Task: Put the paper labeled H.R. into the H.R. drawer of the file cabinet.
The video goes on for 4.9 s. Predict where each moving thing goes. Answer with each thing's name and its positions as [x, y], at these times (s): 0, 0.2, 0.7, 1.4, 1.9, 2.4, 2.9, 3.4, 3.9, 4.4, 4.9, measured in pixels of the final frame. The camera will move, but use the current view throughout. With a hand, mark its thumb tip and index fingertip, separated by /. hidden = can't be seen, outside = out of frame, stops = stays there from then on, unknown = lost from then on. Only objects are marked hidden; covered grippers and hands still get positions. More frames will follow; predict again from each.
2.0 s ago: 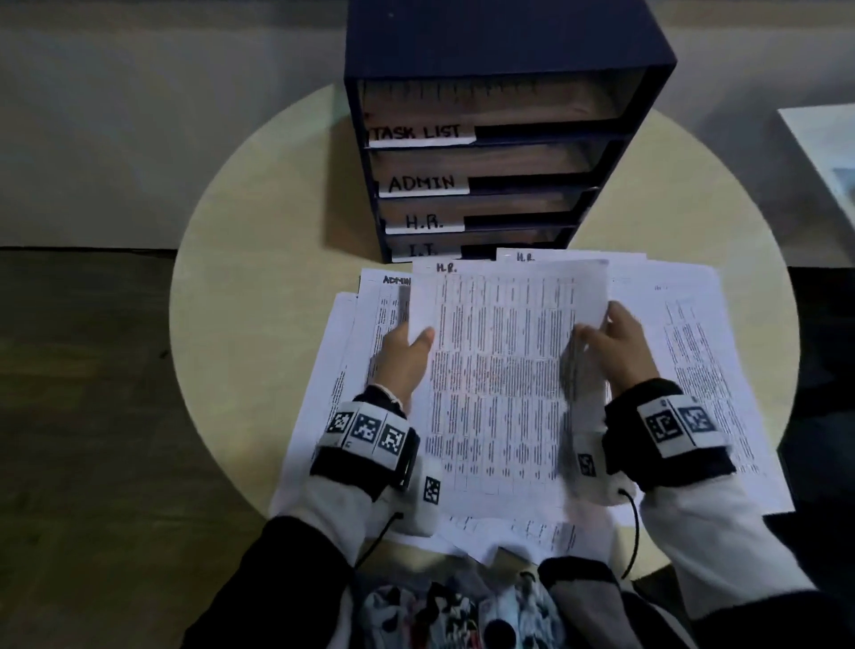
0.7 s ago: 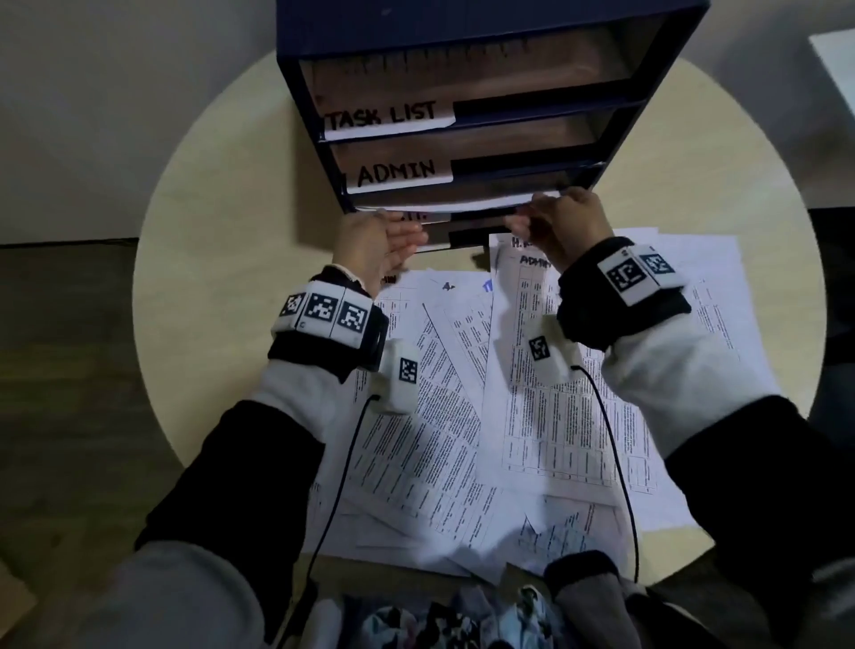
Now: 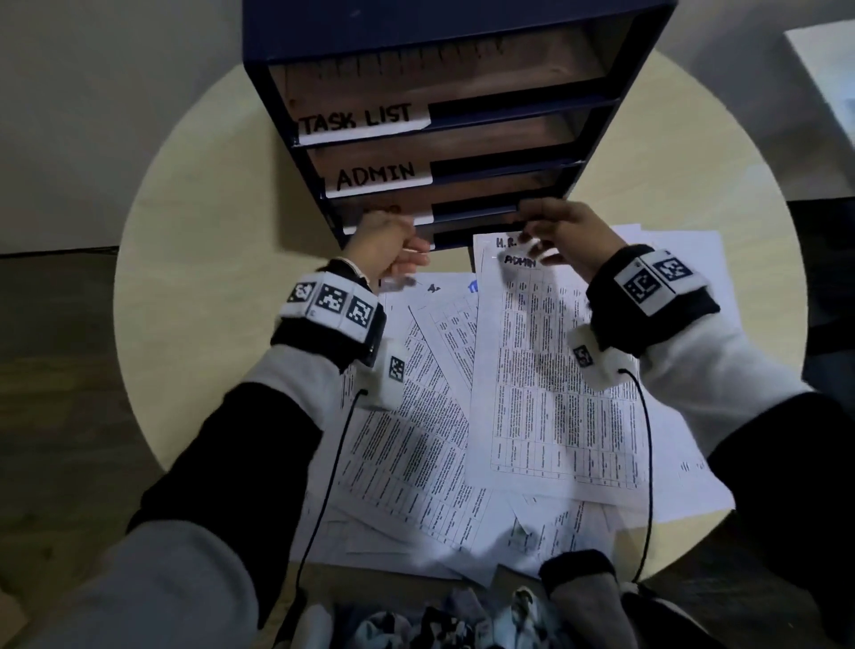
papers with centered HR label: [688, 428] [688, 428] [688, 428] [688, 428] [688, 428] [688, 428] [688, 428] [685, 418] [705, 435] [697, 425] [669, 322]
paper labeled H.R.: [514, 246] [514, 246] [554, 261] [446, 388] [446, 468] [441, 467] [449, 463] [461, 459] [444, 451] [435, 448] [435, 448]
paper labeled ADMIN: [561, 377] [561, 377] [576, 420] [552, 430] [554, 473] [556, 492] [582, 479] stops
paper labeled TASK LIST in blue: [427, 428] [427, 428] [440, 444] [398, 449] [402, 477] stops
left hand: [408, 224]/[417, 229] [451, 267]/[458, 269] [440, 319]/[430, 294] [385, 311]/[383, 291] [378, 311]/[408, 290] [429, 313]/[433, 326] [474, 357]/[459, 325] [438, 356]/[424, 333] [401, 321]/[398, 314] [388, 345]/[388, 322] [376, 338]/[381, 322]
right hand: [527, 226]/[515, 211] [542, 279]/[538, 259] [541, 328]/[537, 303] [511, 321]/[511, 305] [492, 378]/[485, 365] [505, 373]/[495, 359] [539, 286]/[533, 260] [569, 300]/[578, 282] [607, 317]/[617, 290] [599, 280]/[580, 280] [581, 217]/[581, 217]

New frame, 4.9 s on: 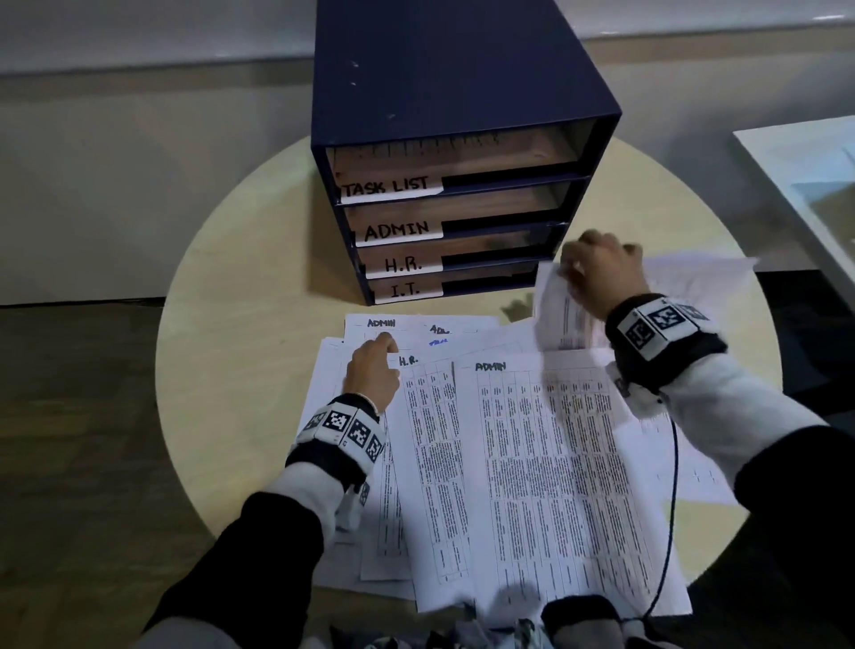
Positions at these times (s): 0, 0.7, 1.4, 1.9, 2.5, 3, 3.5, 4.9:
papers with centered HR label: [641, 348] [540, 360] [481, 462] [461, 478] [455, 486] [453, 483] [409, 441] hidden
paper labeled H.R.: [438, 475] [426, 458] [409, 392] hidden hidden hidden hidden hidden
left hand: [389, 371]/[395, 356] [390, 341]/[401, 339] [390, 331]/[405, 340] [407, 362]/[410, 359] [396, 344]/[395, 345] [373, 350]/[393, 337] [430, 325]/[419, 316] [401, 281]/[393, 246]
right hand: [567, 267]/[568, 268] [499, 188]/[468, 189] [501, 331]/[498, 346] [468, 402]/[461, 373] [472, 421]/[456, 413] [470, 402]/[455, 389] [452, 283]/[454, 287] [516, 261]/[550, 216]

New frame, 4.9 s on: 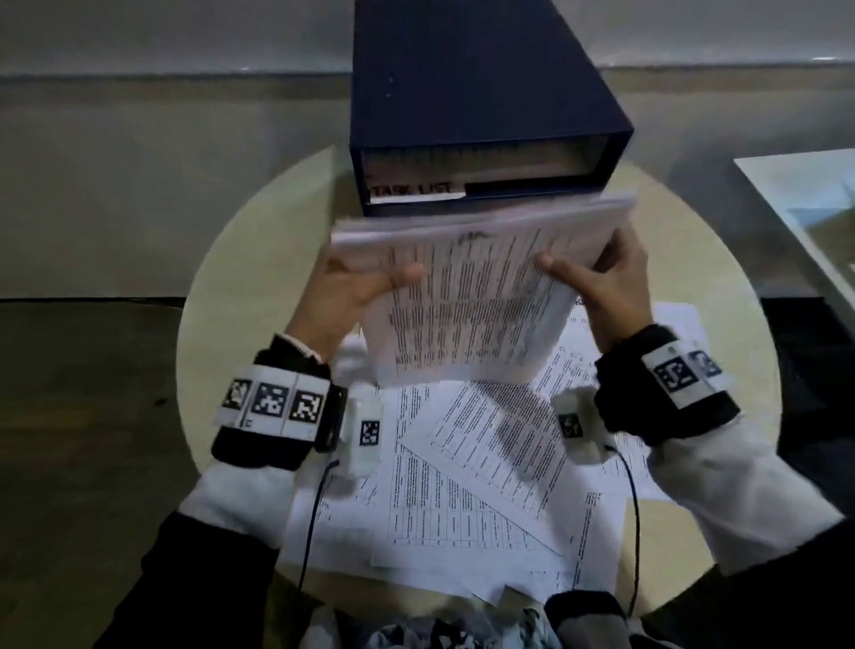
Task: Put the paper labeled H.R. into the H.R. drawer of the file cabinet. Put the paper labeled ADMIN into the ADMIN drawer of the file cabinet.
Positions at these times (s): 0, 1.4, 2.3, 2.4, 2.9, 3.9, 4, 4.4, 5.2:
papers with centered HR label: [470, 294] [470, 351] [459, 266] [469, 262] hidden hidden hidden hidden hidden
paper labeled ADMIN: [514, 442] [514, 442] [514, 442] [514, 442] [514, 442] [515, 378] [518, 392] [530, 457] [525, 472]
paper labeled TASK LIST in blue: [441, 502] [441, 502] [441, 502] [441, 502] [441, 502] [441, 502] [441, 502] [441, 502] [421, 485]
left hand: [432, 267]/[424, 236] [412, 312]/[400, 312] [401, 280]/[405, 282] [405, 275]/[414, 272] [413, 267]/[418, 275] [463, 340]/[464, 337] [472, 352]/[466, 346] [464, 379]/[477, 376] [436, 362]/[450, 365]
right hand: [535, 258]/[568, 218] [531, 371]/[537, 357] [528, 251]/[531, 251] [531, 263]/[540, 261] [534, 263]/[527, 259] [541, 344]/[551, 307] [545, 343]/[548, 317] [507, 381]/[512, 381] [490, 392]/[487, 388]

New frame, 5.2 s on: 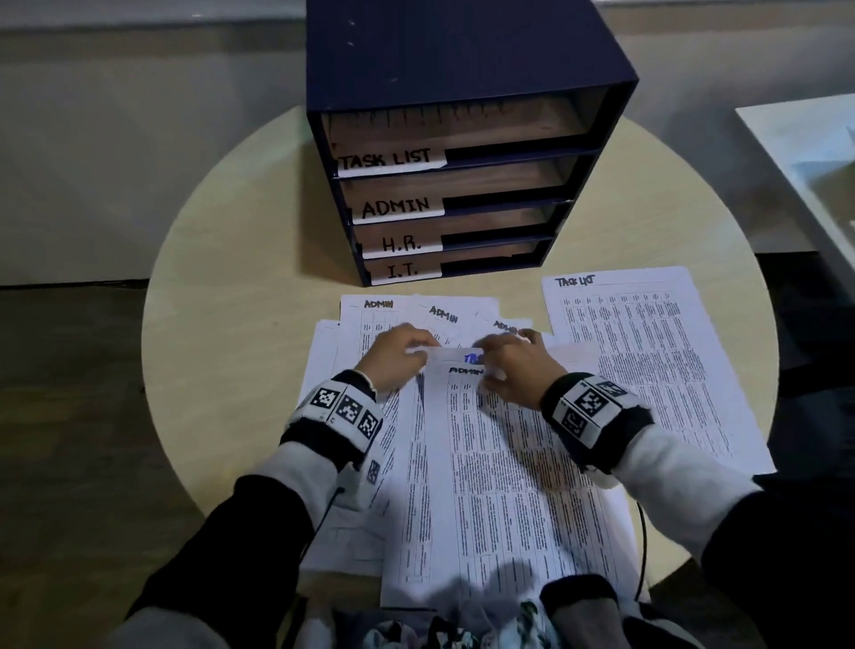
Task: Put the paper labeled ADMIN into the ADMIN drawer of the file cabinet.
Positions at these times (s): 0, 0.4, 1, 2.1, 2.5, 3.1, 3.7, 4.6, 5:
paper labeled ADMIN: [521, 475] [518, 485] [519, 480] [479, 459] hidden hidden hidden hidden hidden
papers labeled ADMIN: [448, 324] [452, 337] [454, 330] [423, 305] [457, 446] [453, 467] [450, 374] [488, 228] [489, 258]
paper labeled TASK LIST in blue: [412, 482] [408, 484] [409, 486] hidden hidden hidden hidden [431, 417] [431, 417]
left hand: [423, 348]/[438, 350] [426, 335]/[402, 312] [435, 330]/[431, 334] [408, 337]/[412, 329] [426, 334]/[416, 337] [408, 372]/[386, 368] [441, 285]/[420, 250] [380, 154]/[361, 119] [415, 227]/[400, 244]
right hand: [481, 378]/[478, 373] [472, 384]/[471, 379] [473, 379]/[479, 380] [448, 329]/[459, 333] [441, 337]/[451, 328] [500, 323]/[495, 321] [429, 218]/[428, 234] [609, 143]/[660, 119] [577, 206]/[605, 192]

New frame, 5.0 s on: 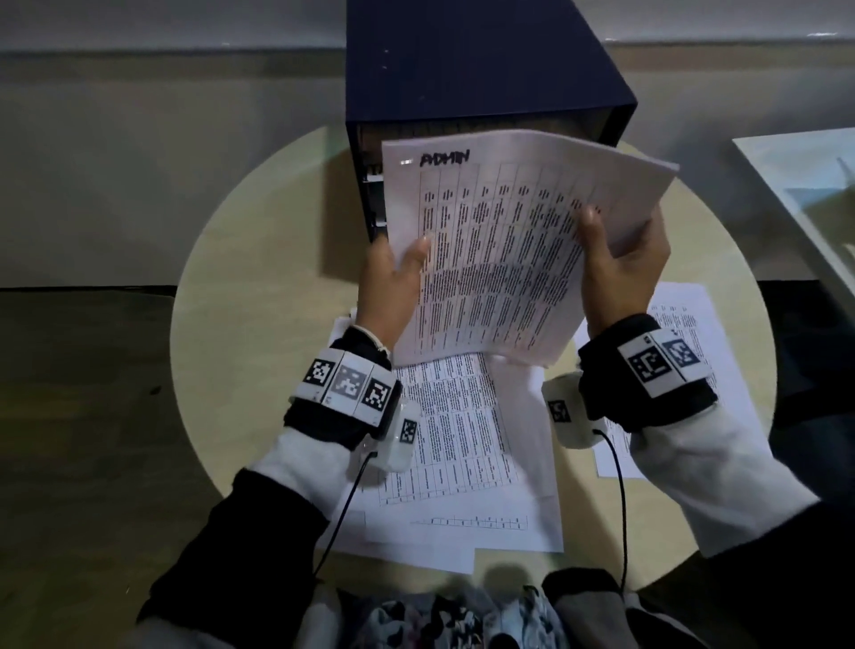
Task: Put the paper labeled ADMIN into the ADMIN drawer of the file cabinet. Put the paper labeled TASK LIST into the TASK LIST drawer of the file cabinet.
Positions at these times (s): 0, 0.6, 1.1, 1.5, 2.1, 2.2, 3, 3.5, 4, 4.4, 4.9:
papers labeled ADMIN: [501, 254] [482, 327] [478, 274] [472, 221] [460, 193] [462, 195] hidden hidden hidden hidden hidden
paper labeled TASK LIST in black: [655, 381] [655, 381] [655, 381] [655, 381] [655, 381] [655, 381] [655, 381] [653, 350] [648, 375] [661, 419] [610, 314]
paper labeled TASK LIST in blue: [448, 422] [448, 422] [448, 422] [448, 422] [448, 422] [448, 422] [448, 422] [444, 403] [467, 434] stops
left hand: [436, 222]/[420, 241] [408, 277]/[403, 267] [405, 209]/[386, 221] [404, 257]/[403, 255] [403, 228]/[412, 219] [406, 227]/[413, 219] [405, 264]/[407, 247] [439, 350]/[404, 296] [462, 375]/[434, 319] [464, 379]/[421, 325] [455, 373]/[412, 325]
right hand: [583, 206]/[607, 195] [546, 303]/[552, 292] [556, 307]/[551, 302] [552, 204]/[543, 205] [538, 189]/[536, 196] [539, 201]/[533, 203] [540, 268]/[537, 270] [592, 320]/[585, 272] [579, 352]/[594, 303] [576, 362]/[583, 330] [510, 288]/[510, 297]

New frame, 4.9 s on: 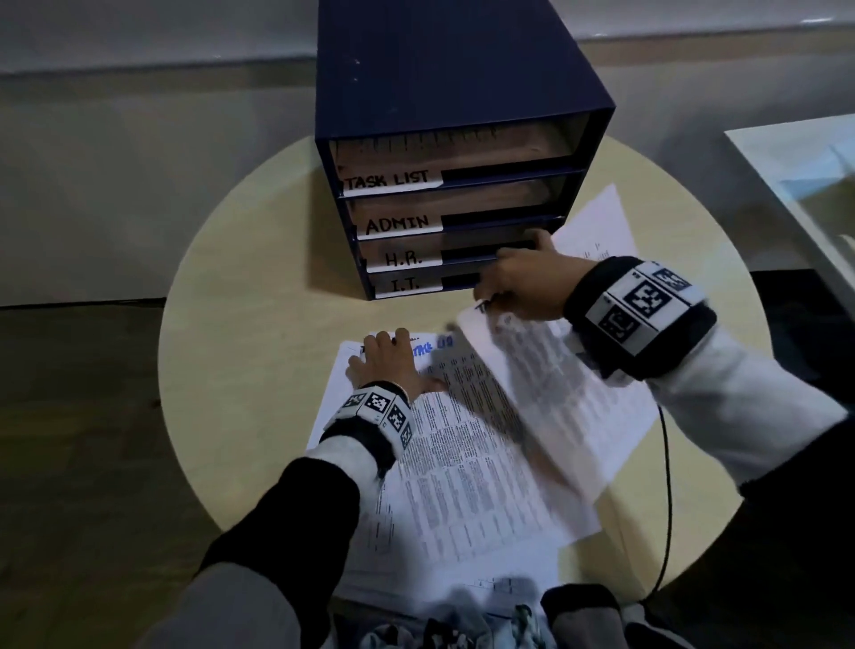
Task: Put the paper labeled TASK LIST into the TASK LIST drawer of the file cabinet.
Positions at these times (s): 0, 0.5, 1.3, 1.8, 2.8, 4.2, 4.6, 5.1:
paper labeled TASK LIST in black: [568, 355] [470, 471] [466, 497] [454, 471] hidden [369, 189] [390, 133] [400, 122]
paper labeled TASK LIST in blue: [461, 448] [396, 455] hidden hidden hidden hidden hidden hidden
left hand: [446, 385]/[401, 337] [420, 353]/[424, 364] [390, 334]/[395, 354] [450, 342]/[428, 335] [388, 254]/[370, 235] [369, 207]/[377, 205] [378, 183]/[387, 190] [382, 189]/[381, 184]
right hand: [495, 300]/[495, 309] [474, 350]/[451, 342] [476, 445]/[453, 423] [475, 338]/[463, 310] [542, 259]/[579, 244] [547, 172]/[544, 173] [526, 155]/[539, 139] [450, 176]/[469, 163]

